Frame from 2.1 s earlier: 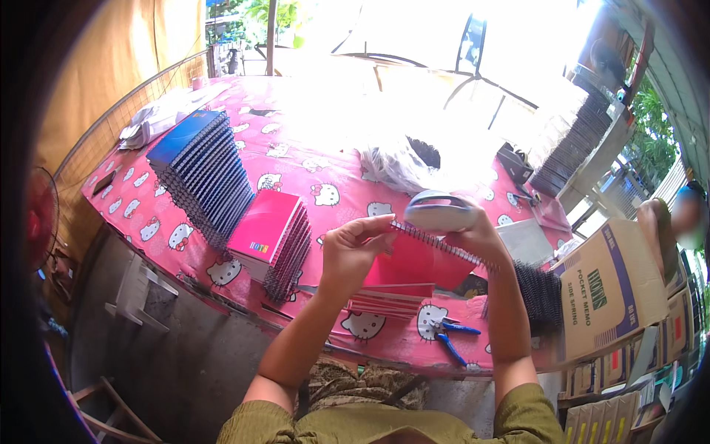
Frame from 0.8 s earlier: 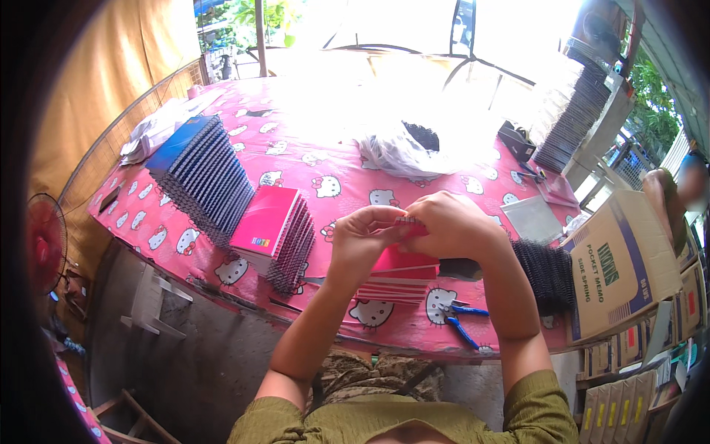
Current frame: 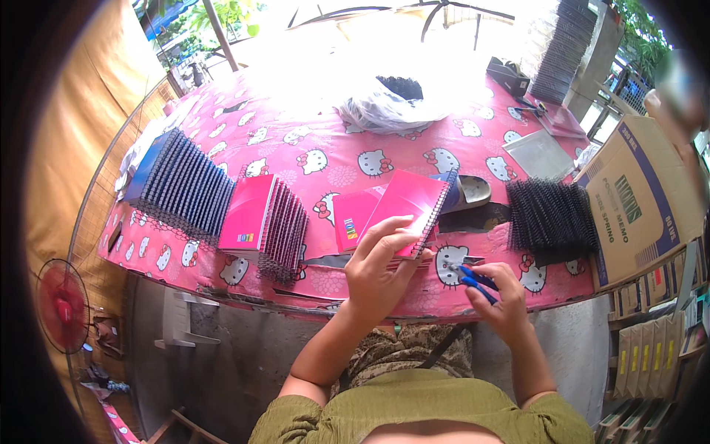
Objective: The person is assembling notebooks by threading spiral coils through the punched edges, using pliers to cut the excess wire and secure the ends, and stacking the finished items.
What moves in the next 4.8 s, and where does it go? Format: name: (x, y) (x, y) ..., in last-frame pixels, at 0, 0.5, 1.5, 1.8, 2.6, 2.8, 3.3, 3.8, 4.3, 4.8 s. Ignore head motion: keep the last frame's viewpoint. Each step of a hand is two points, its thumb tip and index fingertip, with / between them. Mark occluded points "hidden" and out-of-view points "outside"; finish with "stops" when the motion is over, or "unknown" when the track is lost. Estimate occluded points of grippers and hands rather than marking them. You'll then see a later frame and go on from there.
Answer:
blue-handled pliers: (472, 279) (441, 294) (473, 281) stops
pink notebook: (405, 213) (414, 220) (255, 211) (255, 211) (244, 213) stops
pink notebook: (358, 218) (358, 218) (358, 218) (358, 218) (397, 212) (403, 207) (393, 208) (416, 208) stops
left hand: (425, 246)/(415, 236) (422, 262)/(419, 257) (200, 251)/(221, 218) (212, 239)/(233, 224) (270, 258)/(270, 216) (351, 200)/(339, 188) (374, 210)/(338, 157) (411, 188)/(405, 172) (423, 192)/(411, 181) (420, 192)/(411, 181)
right hand: (469, 293)/(479, 267) (461, 297)/(442, 295) (262, 182)/(265, 156) (266, 196)/(260, 172) (428, 200)/(434, 188) (440, 198)/(445, 187) (416, 207)/(428, 189) (512, 194)/(522, 195) (463, 191)/(463, 174) (449, 192)/(450, 173)

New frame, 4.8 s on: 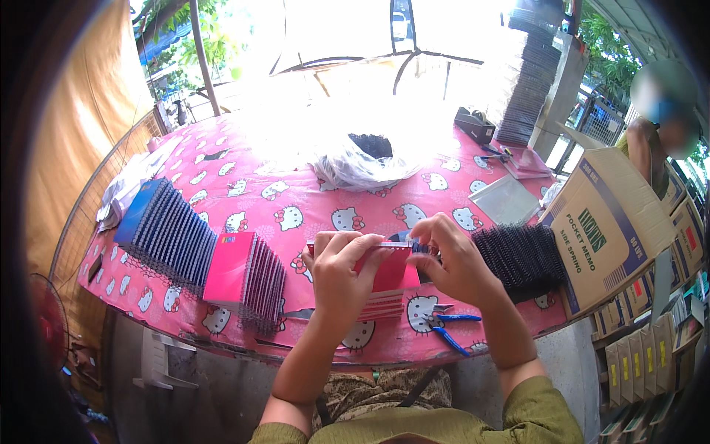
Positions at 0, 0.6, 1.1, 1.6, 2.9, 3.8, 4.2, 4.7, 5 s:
blue and white slide sandal: (406, 240) (406, 240) (406, 240) (475, 194) (394, 199) (409, 239) stops
blue-handled pliers: (443, 326) (443, 326) (443, 326) (443, 326) (443, 326) (419, 327) (401, 341) (436, 322) (438, 321)
pink notebook: (380, 264) (383, 268) (383, 268) (384, 265) (366, 264) (374, 274) (365, 277) (217, 260) (238, 260)
black spiral coil: (439, 251) (421, 248) (434, 254) (437, 246) (386, 233) (399, 277) (392, 278) (298, 266) (263, 260)
left hand: (387, 252)/(380, 242) (381, 255)/(375, 243) (379, 258)/(375, 243) (387, 252)/(374, 236) (337, 252)/(329, 232) (384, 310)/(382, 302) (370, 311)/(372, 308) (190, 276)/(189, 278) (203, 271)/(203, 264)
right hand: (413, 250)/(413, 234) (399, 248)/(409, 240) (444, 199)/(442, 189) (459, 211)/(453, 187) (414, 211)/(414, 192) (415, 341)/(421, 309) (410, 331)/(391, 337) (436, 304)/(446, 287) (423, 239)/(431, 222)

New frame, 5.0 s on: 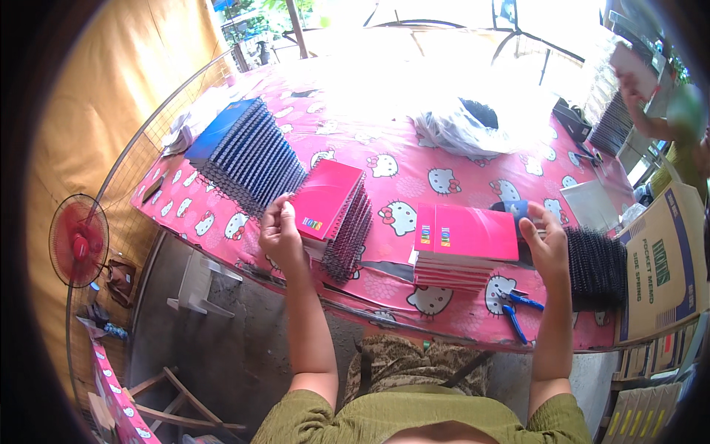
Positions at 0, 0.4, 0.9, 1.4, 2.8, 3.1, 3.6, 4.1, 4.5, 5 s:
blue and white slide sandal: (515, 213) (515, 213) (515, 213) (515, 213) (515, 213) (515, 213) (515, 213) (515, 213) (517, 216) (547, 187)
pink notebook: (475, 232) (475, 232) (475, 232) (472, 216) (478, 231) (479, 232) (474, 233) (474, 233) (479, 235) (487, 233)
black spiral coil: (351, 203) (303, 192) (343, 204) stops
black spiral coil: hidden hidden hidden hidden (535, 228) (531, 232) (517, 227) (505, 223) (523, 230) (536, 234)
left hand: (282, 204)/(283, 196) (276, 207)/(285, 210) (265, 233)/(247, 219) (445, 226)/(450, 180) (488, 223)/(482, 208) (486, 224)/(479, 207) (482, 226)/(478, 208) (483, 227)/(481, 209) (480, 226)/(474, 201) (492, 228)/(479, 207)
right hand: (523, 219)/(531, 205) (377, 172)/(341, 144) (502, 184)/(514, 170) (488, 222)/(505, 210) (527, 228)/(523, 208) (521, 231)/(513, 215) (507, 227)/(516, 216) (501, 223)/(506, 214) (526, 236)/(532, 214) (537, 211)/(536, 185)

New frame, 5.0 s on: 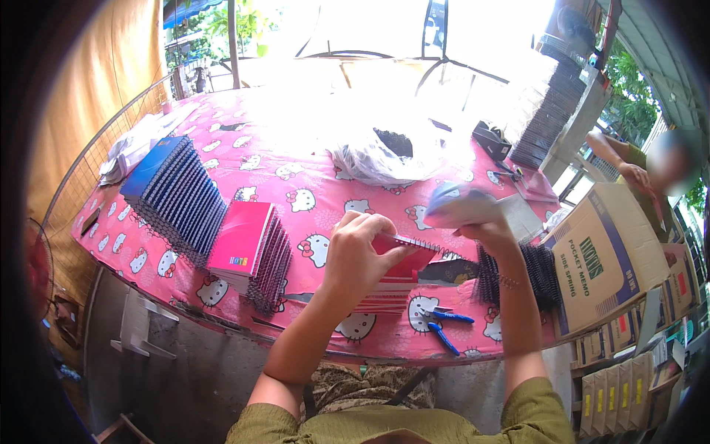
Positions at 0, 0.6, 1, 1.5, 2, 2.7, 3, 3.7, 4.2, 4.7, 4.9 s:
blue and white slide sandal: (460, 208) (403, 201) (399, 204) (442, 242) stops
blue-handled pliers: (439, 324) (439, 324) (439, 324) (439, 324) (420, 321) (400, 332) (433, 329) stops
pink notebook: (399, 258) (392, 248) (388, 252) (353, 219) (382, 264) (378, 270) (368, 271) (249, 236) (241, 235) stops
pink notebook: (349, 252) (349, 252) (349, 252) (349, 252) (349, 252) (349, 252) (349, 252) (349, 252) (349, 252) (381, 257) (388, 254)
black spiral coil: (449, 253) (418, 231) (409, 231) (391, 214) (405, 271) (400, 276) (399, 275) (276, 237) (262, 238) stops
left hand: (405, 252)/(391, 234) (373, 231)/(359, 212) (363, 237)/(360, 217) (366, 278)/(364, 280) (386, 304)/(387, 292) (374, 307)/(377, 300) (380, 309)/(382, 296) (198, 253)/(210, 237) (168, 286)/(170, 265) (365, 252)/(345, 210) (383, 241)/(383, 216)
right hand: (453, 231)/(450, 207) (422, 220)/(415, 192) (413, 221)/(407, 197) (437, 310)/(454, 280) (415, 339)/(425, 308) (412, 336)/(399, 328) (413, 318)/(415, 288) (281, 235)/(265, 192) (349, 227)/(357, 181) (395, 255)/(414, 240) (388, 261)/(407, 245)

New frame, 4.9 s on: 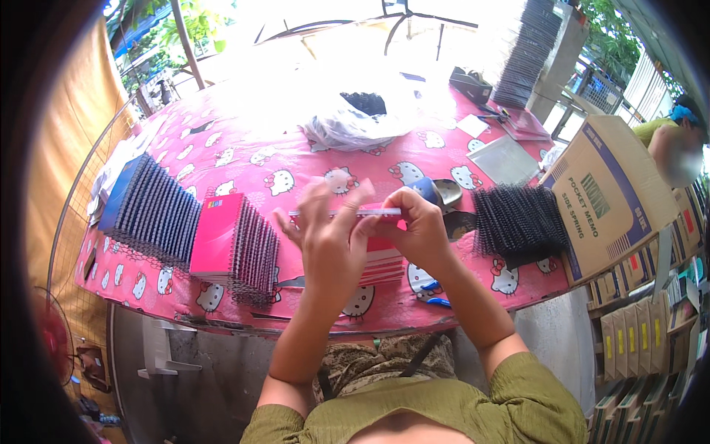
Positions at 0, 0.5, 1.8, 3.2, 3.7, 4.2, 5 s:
blue and white slide sandal: (436, 194) (436, 194) hidden (423, 163) (438, 146) (389, 156) (426, 201)
black spiral coil: hidden hidden (406, 203) (427, 210) (425, 203) (387, 198) (380, 190)
left hand: (361, 210)/(354, 183) (381, 203)/(374, 188) (387, 211)/(379, 199) (384, 217)/(362, 199) (382, 212)/(358, 197) (337, 206)/(326, 181) (336, 199)/(329, 190)
right hand: (372, 230)/(390, 209) (491, 192)/(494, 192) (394, 210)/(403, 194) (438, 181)/(436, 162) (442, 174)/(427, 140) (398, 181)/(378, 144) (432, 296)/(437, 259)

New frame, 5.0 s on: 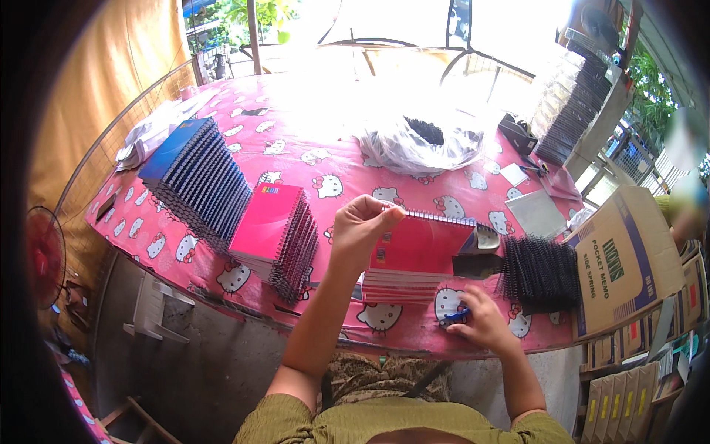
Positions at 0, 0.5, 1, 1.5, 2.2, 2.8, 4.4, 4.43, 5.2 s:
blue-handled pliers: (454, 319) (464, 316) (448, 306) (449, 305) (439, 307) (461, 318) stops
pink notebook: (419, 242) (404, 249) (409, 254) (406, 252) (403, 253) (251, 214) (267, 215) stops
pink notebook: hidden (447, 258) (447, 258) (447, 258) (447, 258) (447, 258) (415, 242) (413, 251) (427, 253)
black spiral coil: (438, 218) (430, 259) (430, 263) (426, 262) (424, 263) (272, 221) (289, 220) stops
left hand: (397, 215)/(391, 205) (431, 292)/(416, 281) (417, 293)/(408, 284) (417, 290)/(408, 279) (406, 289)/(408, 285) (214, 221)/(212, 236) (394, 254)/(369, 202) (394, 252)/(370, 200) (429, 235)/(430, 225)
right hand: (452, 325)/(464, 292) (452, 331)/(461, 305) (442, 325)/(452, 294) (439, 327)/(453, 293) (433, 322)/(429, 304) (446, 333)/(461, 308) (428, 250)/(442, 239) (428, 250)/(442, 239) (551, 256)/(560, 256)

